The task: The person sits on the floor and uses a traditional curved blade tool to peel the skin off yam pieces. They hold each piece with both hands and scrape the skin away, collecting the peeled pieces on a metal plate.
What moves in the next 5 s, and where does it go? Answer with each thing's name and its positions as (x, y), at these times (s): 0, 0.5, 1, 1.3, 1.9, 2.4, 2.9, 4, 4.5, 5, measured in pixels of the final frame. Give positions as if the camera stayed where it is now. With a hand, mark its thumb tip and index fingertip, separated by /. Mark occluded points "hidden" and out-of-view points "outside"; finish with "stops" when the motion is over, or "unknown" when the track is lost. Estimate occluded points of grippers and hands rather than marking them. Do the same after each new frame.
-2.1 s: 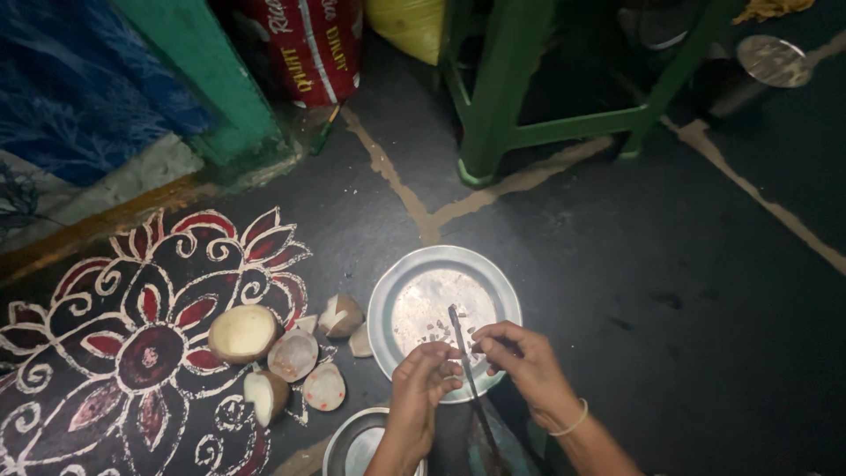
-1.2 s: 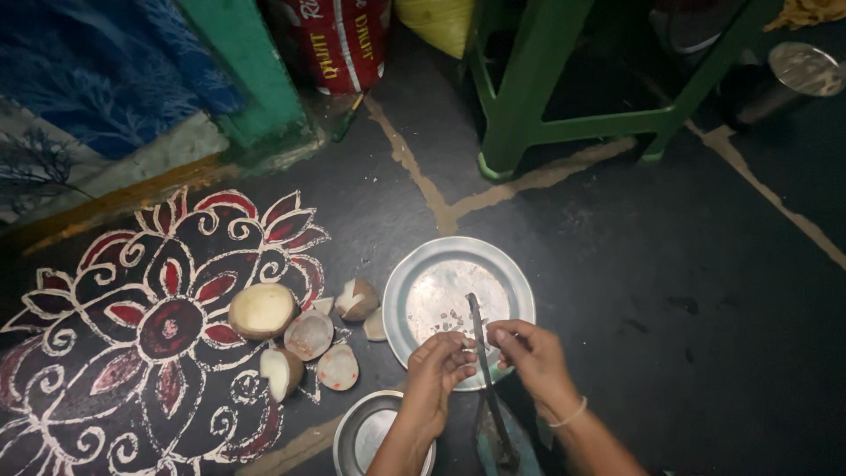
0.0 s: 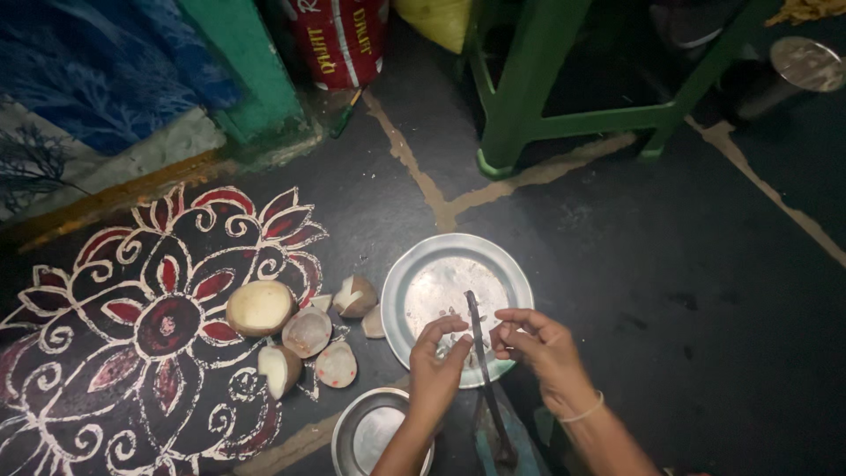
small thin brown-skinned sliver: (497, 331) (480, 339) (479, 353) (484, 337) (477, 351) (483, 340) (481, 343) (480, 338) (480, 352) (484, 340)
left hand: (467, 340)/(466, 331) (478, 344)/(476, 333) (470, 350)/(473, 347) (462, 341)/(469, 335) (473, 350)/(476, 350) (475, 342)/(479, 336) (476, 348)/(478, 349) (477, 342)/(479, 336) (471, 352)/(475, 351) (478, 345)/(479, 338)
right hand: (504, 331)/(498, 320) (490, 339)/(484, 331) (485, 344)/(482, 344) (493, 338)/(487, 329) (482, 344)/(479, 344) (491, 341)/(487, 333) (487, 342)/(484, 341) (485, 339)/(481, 338) (483, 349)/(480, 351) (488, 337)/(483, 332)

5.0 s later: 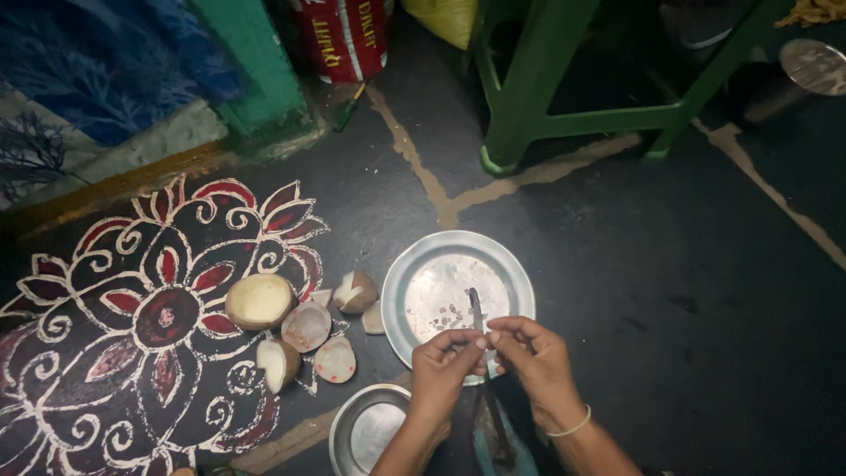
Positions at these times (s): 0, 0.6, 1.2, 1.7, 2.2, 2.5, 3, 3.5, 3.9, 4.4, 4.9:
small thin brown-skinned sliver: (488, 338) (482, 352) (486, 338) (483, 338) (483, 351) (492, 332) (484, 337) (475, 357) hidden hidden hidden
left hand: (482, 343)/(483, 337) (476, 350)/(479, 351) (481, 341)/(483, 334) (479, 341)/(482, 334) (470, 346)/(476, 345) (457, 342)/(465, 334) (479, 339)/(482, 332) (468, 355)/(471, 354) (437, 340)/(446, 319) (419, 319)/(428, 300) (479, 343)/(480, 333)
right hand: (492, 337)/(487, 331) (489, 344)/(484, 347) (493, 335)/(488, 330) (488, 336)/(484, 334) (486, 346)/(483, 348) (497, 336)/(492, 327) (488, 335)/(484, 335) (483, 351)/(477, 357) (492, 336)/(488, 325) (543, 390)/(538, 382) (523, 342)/(519, 326)

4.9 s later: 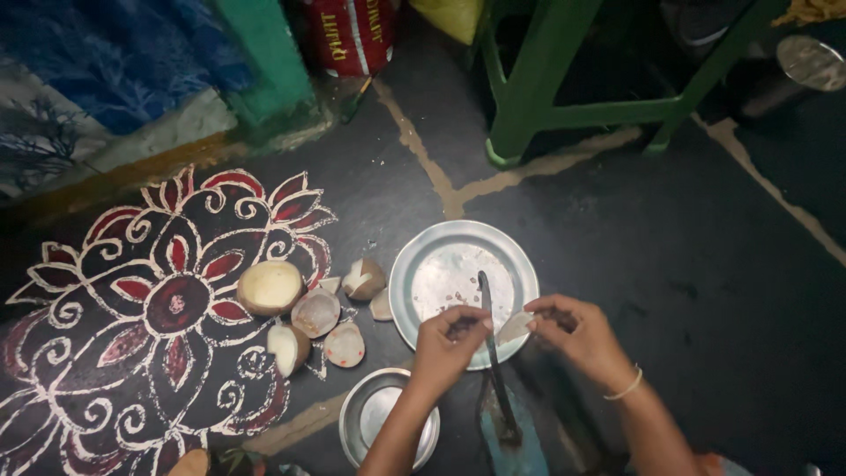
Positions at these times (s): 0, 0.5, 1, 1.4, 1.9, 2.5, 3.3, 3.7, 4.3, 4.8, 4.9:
flat pale yam piece with brown skin: (514, 327) (507, 334) (497, 333) (492, 332) (492, 336) (494, 359) (501, 364) (494, 379) (420, 398) hidden hidden
narrow brown-skinned yam strip: hidden hidden hidden hidden hidden hidden (506, 316) (517, 303) (515, 321) (505, 332) (505, 333)
left hand: (488, 325)/(489, 316) (505, 361)/(500, 329) (487, 334)/(489, 328) (486, 329)/(486, 319) (484, 327)/(485, 323) (483, 352)/(485, 356) (495, 355)/(496, 350) (500, 385)/(499, 375) (423, 404)/(416, 394) (452, 388)/(464, 353) (458, 387)/(468, 355)
right hand: (530, 326)/(526, 311) (523, 321)/(514, 318) (502, 337)/(495, 330) (499, 328)/(495, 328) (498, 328)/(498, 336) (499, 346)/(500, 361) (507, 316)/(499, 319) (523, 307)/(513, 305) (522, 316)/(511, 317) (513, 321)/(499, 330) (513, 323)/(500, 330)

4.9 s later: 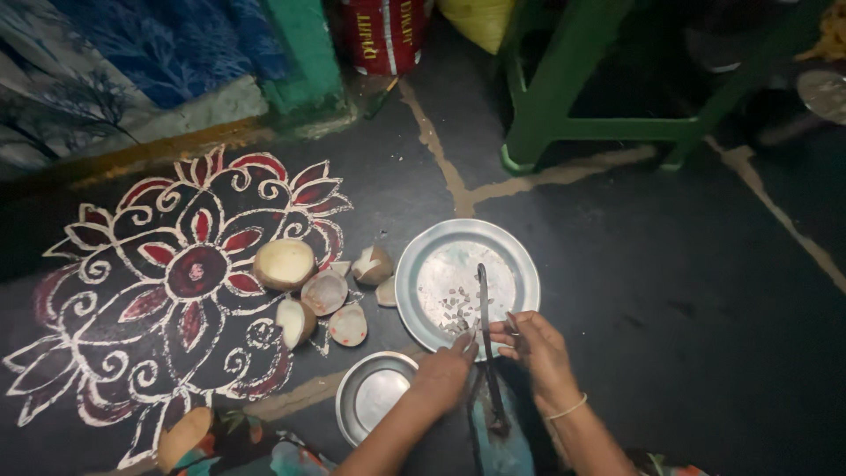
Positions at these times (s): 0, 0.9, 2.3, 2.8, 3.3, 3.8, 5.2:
narrow brown-skinned yam strip: (512, 324) (509, 313) (505, 307) (501, 310) (517, 305) (505, 308) (502, 308)
left hand: (462, 373)/(474, 344) (477, 335)/(477, 325) (498, 312)/(502, 306) (496, 316)/(497, 312) (478, 307)/(485, 305) (502, 310)/(504, 306) (498, 312)/(499, 309)
right hand: (520, 315)/(507, 320) (520, 313)/(512, 309) (516, 306)/(509, 303) (512, 313)/(508, 314) (523, 305)/(516, 300) (511, 306)/(505, 304) (509, 312)/(506, 312)

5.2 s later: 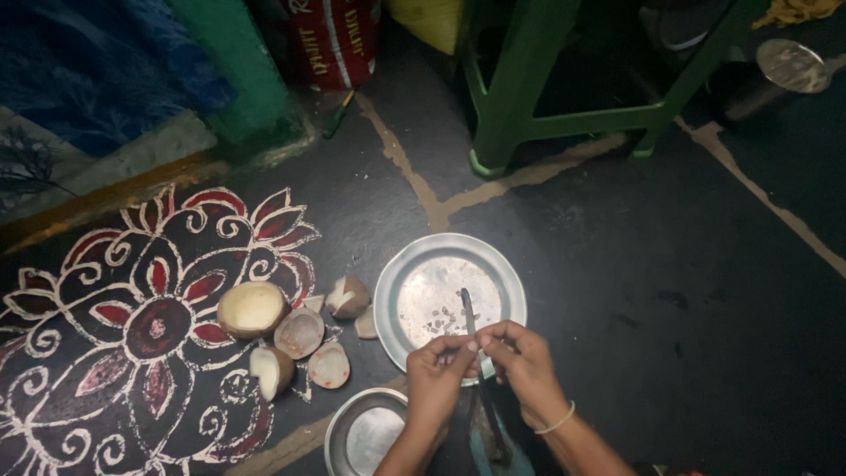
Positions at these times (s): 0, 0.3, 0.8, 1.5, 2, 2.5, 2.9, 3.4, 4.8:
left hand: (473, 348)/(475, 343) (457, 356)/(462, 348) (474, 349)/(474, 340) (474, 348)/(476, 344) (460, 353)/(460, 348) (471, 348)/(474, 337) (475, 345)/(477, 345) (465, 359)/(468, 358) (466, 352)/(468, 351)

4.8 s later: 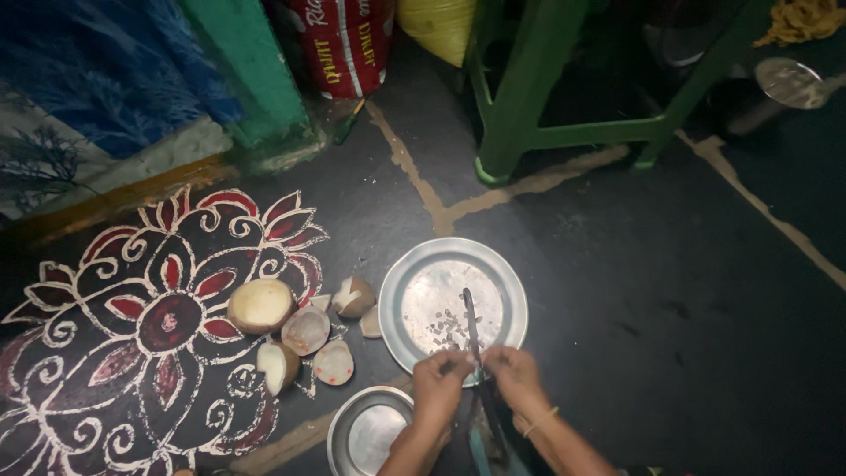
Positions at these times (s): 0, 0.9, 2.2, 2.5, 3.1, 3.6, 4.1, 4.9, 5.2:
left hand: (473, 357)/(476, 357) (407, 435)/(407, 415) (479, 358)/(479, 353) (478, 356)/(478, 351) (478, 357)/(478, 349) (476, 354)/(476, 348) (475, 364)/(474, 360) (478, 357)/(478, 344) (474, 363)/(472, 354)
right hand: (484, 359)/(479, 361) (486, 348)/(486, 341) (498, 355)/(492, 333) (495, 347)/(489, 319) (495, 342)/(494, 325) (494, 344)/(491, 320) (489, 349)/(490, 333) (494, 344)/(492, 324) (485, 350)/(486, 336)

